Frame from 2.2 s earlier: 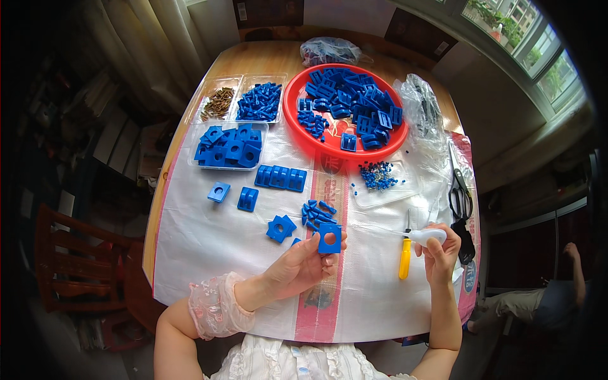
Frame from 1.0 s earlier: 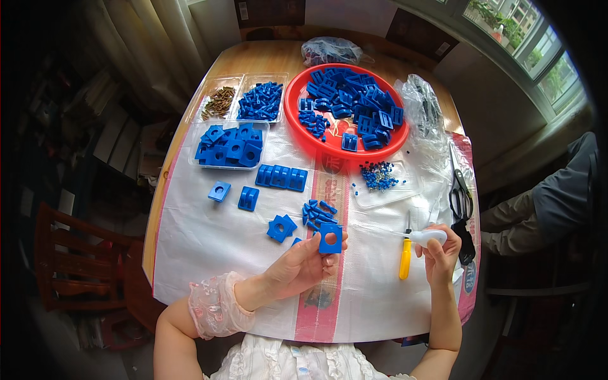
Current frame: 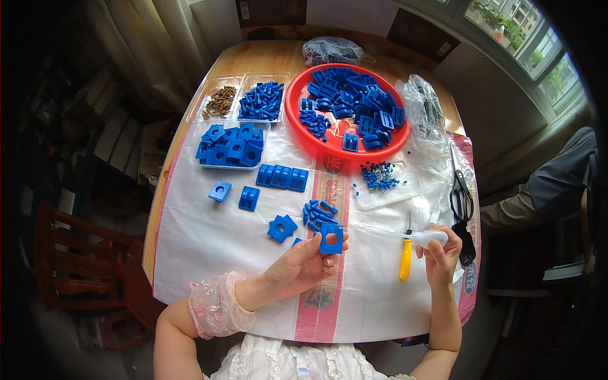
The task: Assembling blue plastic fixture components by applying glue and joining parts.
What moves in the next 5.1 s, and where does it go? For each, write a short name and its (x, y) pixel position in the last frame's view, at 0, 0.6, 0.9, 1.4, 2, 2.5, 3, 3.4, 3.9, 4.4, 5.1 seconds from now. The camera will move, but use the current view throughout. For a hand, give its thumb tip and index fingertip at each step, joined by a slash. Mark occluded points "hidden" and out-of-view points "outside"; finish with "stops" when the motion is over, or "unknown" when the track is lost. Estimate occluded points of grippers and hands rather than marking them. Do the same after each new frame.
small white glue bottle: (430, 238) (431, 238) (432, 238) (434, 243) (431, 245) (431, 244) (431, 245) (431, 245) (426, 247) (422, 248) (420, 248)
right hand: (432, 241)/(427, 236) (433, 240)/(428, 235) (435, 241)/(430, 236) (438, 246)/(431, 240) (433, 248)/(427, 242) (431, 249)/(426, 243) (431, 248)/(426, 242) (432, 249)/(427, 242) (428, 251)/(422, 243) (422, 253)/(418, 245) (421, 254)/(416, 245)

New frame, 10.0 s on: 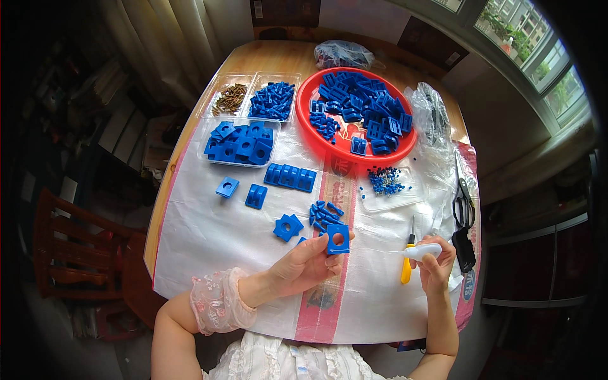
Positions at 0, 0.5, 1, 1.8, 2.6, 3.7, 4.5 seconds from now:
small white glue bottle: (424, 251) (423, 252) (423, 252) (423, 252) (423, 251) (423, 252) (440, 239)
right hand: (425, 256)/(419, 249) (424, 256)/(418, 248) (426, 258)/(418, 249) (424, 256)/(418, 248) (424, 256)/(418, 249) (424, 256)/(418, 249) (449, 245)/(435, 234)

